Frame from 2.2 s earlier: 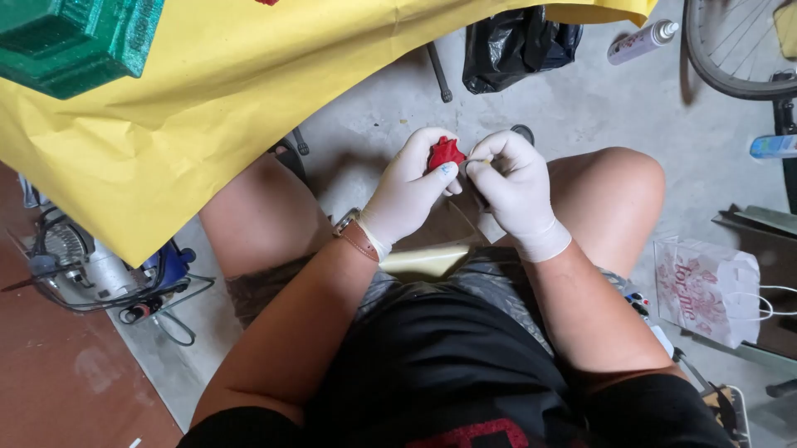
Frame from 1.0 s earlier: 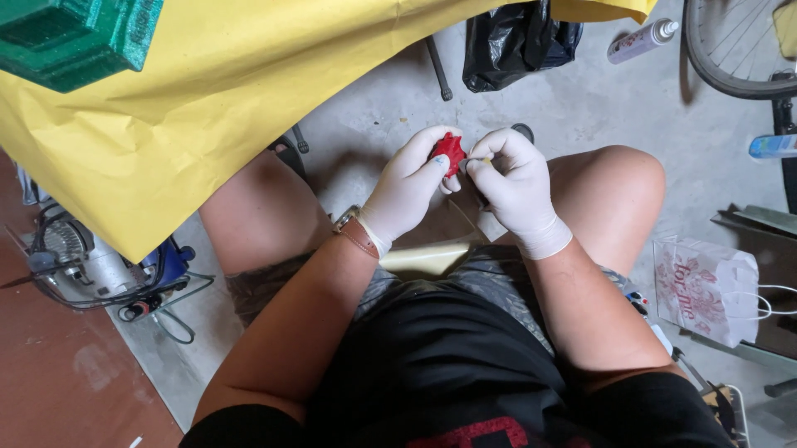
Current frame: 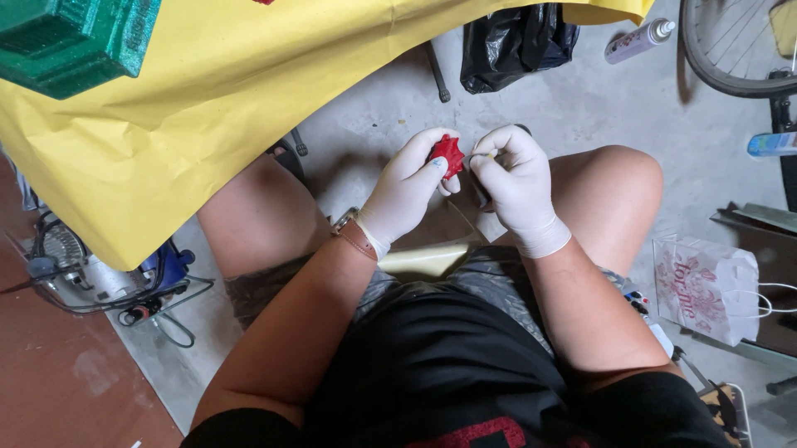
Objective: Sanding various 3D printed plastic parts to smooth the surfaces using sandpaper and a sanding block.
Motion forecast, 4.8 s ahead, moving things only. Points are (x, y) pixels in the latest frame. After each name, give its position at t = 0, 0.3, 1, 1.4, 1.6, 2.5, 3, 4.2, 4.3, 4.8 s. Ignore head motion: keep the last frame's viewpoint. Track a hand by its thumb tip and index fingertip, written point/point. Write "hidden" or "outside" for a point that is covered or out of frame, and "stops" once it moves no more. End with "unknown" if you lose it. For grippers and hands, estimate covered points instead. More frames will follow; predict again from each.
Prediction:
small red figurine head: (447, 154) (447, 154) (446, 154) (445, 156) (446, 157) (450, 154) (447, 156) (448, 152) (447, 153) (445, 116)
folded gray sandpaper piece: (479, 182) (478, 182) (478, 179) (476, 183) (477, 182) (479, 179) (476, 176) (479, 181) (483, 175) (503, 143)
left hand: (441, 157)/(459, 136) (441, 158)/(459, 135) (441, 157)/(457, 137) (442, 156)/(458, 135) (445, 161)/(459, 137) (444, 158)/(463, 137) (443, 159)/(460, 136) (440, 158)/(460, 134) (439, 159)/(458, 134) (434, 132)/(441, 88)
right hand: (473, 164)/(476, 159) (469, 164)/(473, 159) (473, 163)/(475, 157) (467, 165)/(468, 160) (464, 167)/(465, 161) (474, 160)/(478, 153) (466, 169)/(467, 164) (474, 162)/(480, 153) (479, 151)/(484, 147) (502, 117)/(507, 109)

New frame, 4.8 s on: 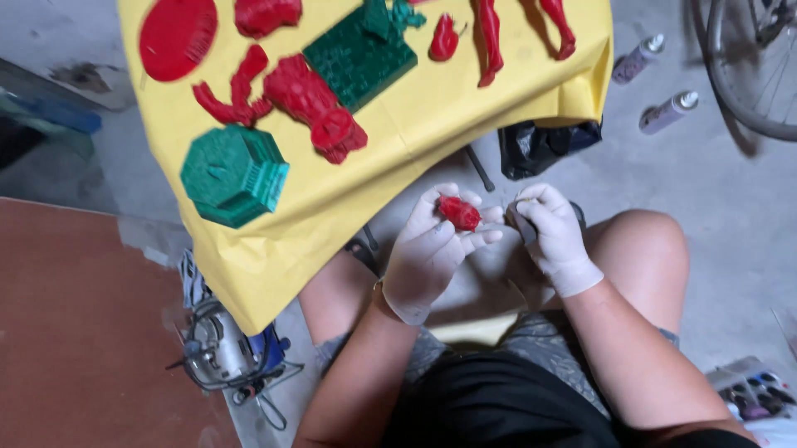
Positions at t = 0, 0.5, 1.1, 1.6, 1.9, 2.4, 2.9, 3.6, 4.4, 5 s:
small red figurine head: (458, 213) (462, 184) (460, 161) (462, 201) (472, 224) (469, 230) stops
folded gray sandpaper piece: (522, 224) (518, 218) (542, 214) (518, 239) (516, 248) (508, 254) stops
left hand: (450, 224)/(453, 195) (464, 203)/(450, 169) (458, 180)/(439, 166) (468, 219)/(456, 165) (482, 239)/(468, 188) (485, 249)/(461, 196) (487, 251)/(466, 202) stops
right hand: (517, 205)/(519, 198) (515, 199)/(514, 195) (538, 188)/(540, 181) (508, 216)/(517, 204) (511, 222)/(520, 214) (497, 233)/(503, 226) (498, 232)/(504, 228) (495, 236)/(502, 232) (497, 233)/(502, 229) (500, 231)/(503, 227)

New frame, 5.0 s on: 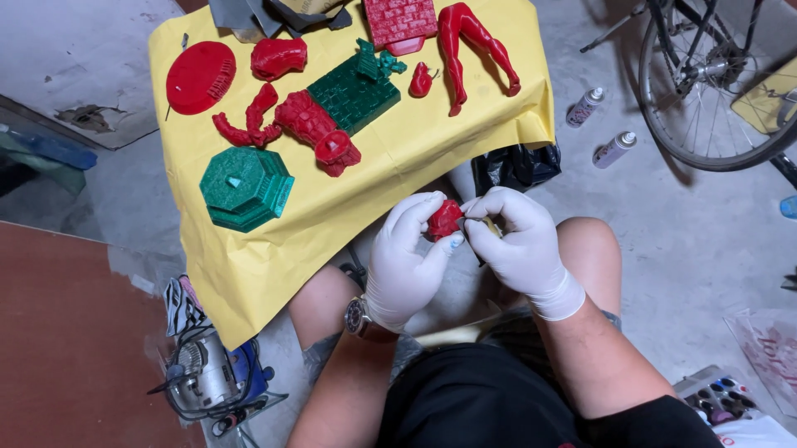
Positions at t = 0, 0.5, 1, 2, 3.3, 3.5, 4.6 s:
small red figurine head: (443, 219) (439, 216) (432, 215) (433, 222) (434, 226) (435, 227) (424, 221)
folded gray sandpaper piece: (474, 238) (475, 237) (480, 242) (471, 252) (474, 256) (472, 256) (499, 219)
left hand: (458, 235)/(440, 194) (449, 234)/(431, 192) (445, 231)/(427, 191) (445, 237)/(427, 199) (449, 242)/(425, 205) (451, 241)/(428, 208) (438, 236)/(426, 203)
right hand: (469, 221)/(471, 216) (469, 224)/(472, 222) (473, 222)/(477, 221) (458, 233)/(463, 231) (462, 236)/(469, 231) (462, 236)/(467, 232) (494, 195)/(495, 190)

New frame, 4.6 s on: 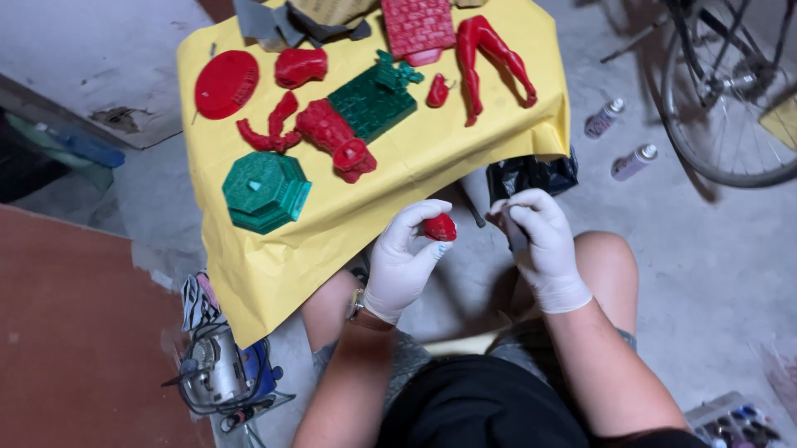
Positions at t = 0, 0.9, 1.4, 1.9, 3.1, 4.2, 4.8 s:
small red figurine head: (438, 228) (423, 188) (294, 78) (301, 91) stops
folded gray sandpaper piece: (513, 229) (500, 233) (487, 233) (484, 235) (484, 234) (483, 236) (462, 249)
small green gargoyle figure: (396, 72) (396, 72) (396, 72) (396, 72) (402, 70) (361, 81) (361, 81)
left hand: (452, 243)/(440, 211) (429, 204)/(421, 167) (301, 89)/(296, 62) (303, 98)/(303, 76) (404, 72)/(383, 68) (440, 139)/(440, 117) (446, 248)/(441, 230)
right hand: (509, 205)/(510, 200) (502, 215)/(499, 215) (487, 217)/(484, 218) (481, 221)/(480, 226) (480, 221)/(479, 226) (483, 222)/(483, 229) (466, 238)/(467, 250)

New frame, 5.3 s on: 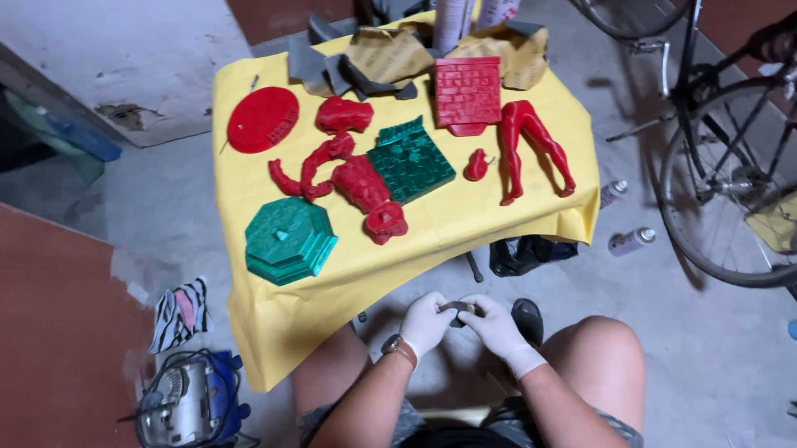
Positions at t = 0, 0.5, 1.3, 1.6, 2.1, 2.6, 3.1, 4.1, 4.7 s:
folded gray sandpaper piece: (457, 310) (459, 310) (487, 288) (499, 282) (528, 288) (478, 319) (469, 322) stops
red figurine legs: (529, 139) (529, 139) (519, 120) (535, 127) (469, 305) (423, 317) (417, 304) (432, 298) (441, 305)
left hand: (455, 311)/(452, 312) (460, 312)/(458, 312) (580, 152)/(542, 136) (563, 153)/(534, 119) (465, 332)/(467, 330) (456, 317)/(445, 313) (453, 314)/(444, 310) (453, 316)/(450, 308) (462, 323)/(454, 319)
right hand: (460, 313)/(457, 302) (458, 313)/(455, 300) (485, 291)/(483, 280) (500, 282)/(498, 268) (531, 289)/(535, 275) (482, 323)/(483, 304) (474, 323)/(472, 307) (465, 322)/(464, 316) (479, 325)/(480, 322)

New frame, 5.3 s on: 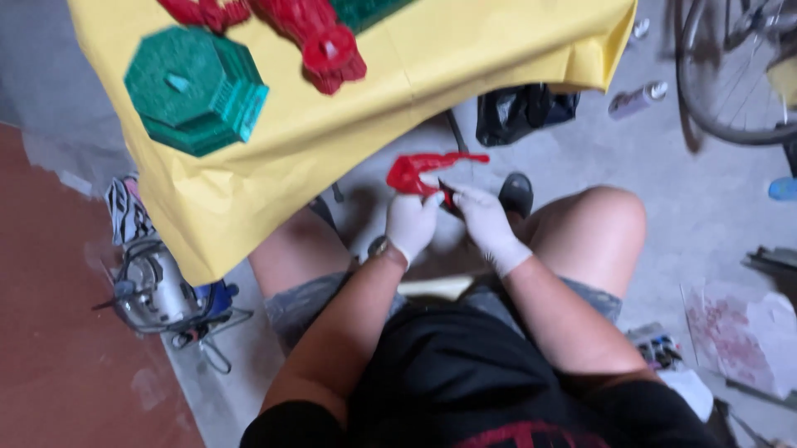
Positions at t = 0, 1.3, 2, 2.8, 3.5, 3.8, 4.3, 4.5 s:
folded gray sandpaper piece: (448, 197) (456, 192) (452, 198) (449, 189) (425, 192) (440, 183) stops
red figurine legs: (420, 173) (417, 162) (408, 166) (404, 165) (392, 182) (403, 188) (403, 179) (396, 163)
left hand: (444, 188)/(436, 182) (444, 186)/(427, 187) (443, 185)/(423, 184) (441, 181)/(421, 182) (423, 171)/(426, 177) (424, 176)/(422, 186) (425, 175)/(416, 185) (422, 173)/(413, 173)
right hand: (446, 192)/(443, 180) (463, 187)/(463, 184) (459, 197)/(459, 195) (455, 200)/(454, 176) (448, 212)/(427, 192) (461, 198)/(440, 180) (465, 189)/(451, 174) (458, 195)/(450, 179)

